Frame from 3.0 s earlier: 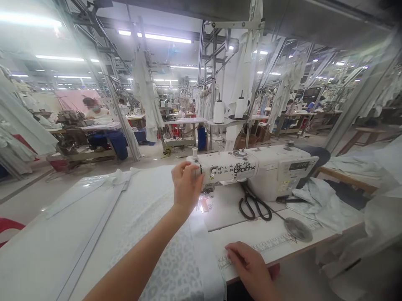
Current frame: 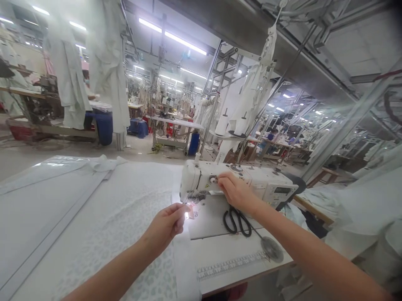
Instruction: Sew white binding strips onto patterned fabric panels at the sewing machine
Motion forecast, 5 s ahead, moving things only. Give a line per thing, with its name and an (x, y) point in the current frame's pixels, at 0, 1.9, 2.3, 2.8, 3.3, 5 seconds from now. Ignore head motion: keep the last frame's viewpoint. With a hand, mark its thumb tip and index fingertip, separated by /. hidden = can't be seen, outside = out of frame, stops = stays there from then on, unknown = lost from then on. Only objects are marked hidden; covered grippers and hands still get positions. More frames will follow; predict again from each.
left hand: (189, 208)/(188, 215) (180, 230)/(182, 232) (176, 211)/(183, 207) (191, 241)/(193, 249) (185, 225)/(186, 233) (184, 209)/(183, 216)
right hand: (222, 183)/(218, 189) (202, 214)/(201, 220) (201, 215)/(196, 221) outside (235, 223)/(235, 216) unknown

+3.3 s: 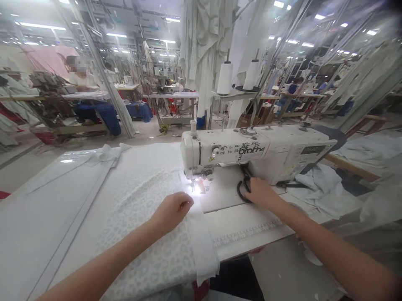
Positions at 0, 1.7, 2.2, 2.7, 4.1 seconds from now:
black-handled scissors: (246, 184) (240, 191) stops
left hand: (191, 203)/(194, 209) (191, 186)/(191, 192) stops

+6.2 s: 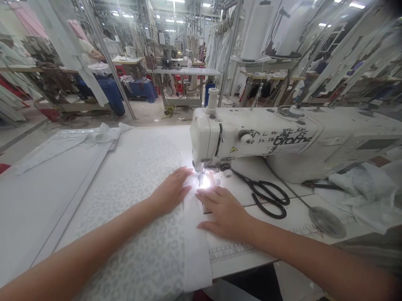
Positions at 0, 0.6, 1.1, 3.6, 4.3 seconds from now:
pale leopard-print fabric panel: (148, 222) (155, 216) (155, 217) (127, 263) (145, 268)
white binding strip: (195, 234) (204, 232) (205, 233) (209, 264) (217, 278)
left hand: (190, 188)/(195, 177) (196, 188)/(199, 183) (198, 200)/(203, 192) outside (202, 236)/(205, 225)
right hand: (199, 225)/(197, 198) (208, 231)/(205, 199) (210, 231)/(205, 206) outside outside

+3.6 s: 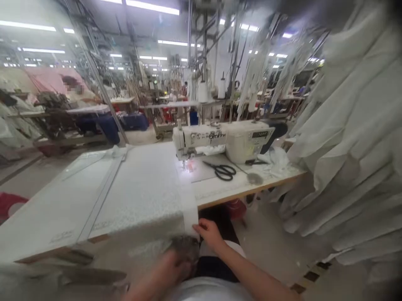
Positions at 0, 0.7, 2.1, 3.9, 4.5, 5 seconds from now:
pale leopard-print fabric panel: (148, 196) (155, 197) (157, 185) (155, 184) (159, 194) (159, 194)
white binding strip: (189, 205) (192, 207) (188, 197) (187, 197) (189, 206) (190, 203)
left hand: (190, 260)/(188, 270) (183, 189)/(185, 186) (183, 178)/(187, 176) (185, 189)/(189, 181) (194, 248)/(195, 237) (189, 245)/(196, 242)
right hand: (190, 225)/(194, 233) (197, 236)/(199, 244) (193, 220)/(194, 230) unknown

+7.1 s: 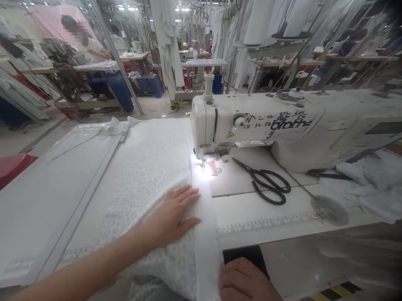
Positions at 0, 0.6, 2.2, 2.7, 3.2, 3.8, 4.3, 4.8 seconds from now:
pale leopard-print fabric panel: (154, 196) (158, 183) (154, 160) (158, 160) (153, 178) (145, 217) (146, 221) (151, 215)
white binding strip: (205, 226) (201, 197) (185, 146) (191, 151) (169, 160) (123, 179) (130, 176) (132, 171)
left hand: (197, 219)/(201, 195) (193, 203)/(200, 188) (195, 180)/(203, 173) (158, 145)/(154, 136) unknown

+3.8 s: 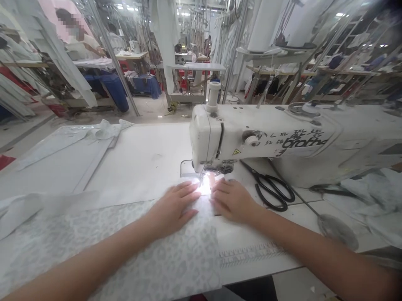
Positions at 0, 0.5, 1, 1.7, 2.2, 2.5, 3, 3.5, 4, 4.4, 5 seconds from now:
black-handled scissors: (268, 186) (268, 186) (268, 186) (266, 184) outside outside outside outside (295, 232) stops
pale leopard-print fabric panel: (132, 247) (133, 251) (140, 241) (113, 258) (82, 277) outside outside outside outside outside hidden
white binding strip: (107, 199) (116, 194) (120, 187) (105, 202) (89, 218) (88, 270) (99, 296) (88, 271) (91, 239) (100, 251) outside
left hand: (196, 210)/(204, 196) (195, 208)/(203, 193) (195, 197)/(202, 184) unknown
right hand: (211, 203)/(210, 201) (211, 211)/(204, 195) (228, 201)/(221, 194) (274, 196)/(271, 187) outside outside outside outside outside/(221, 272) outside unknown

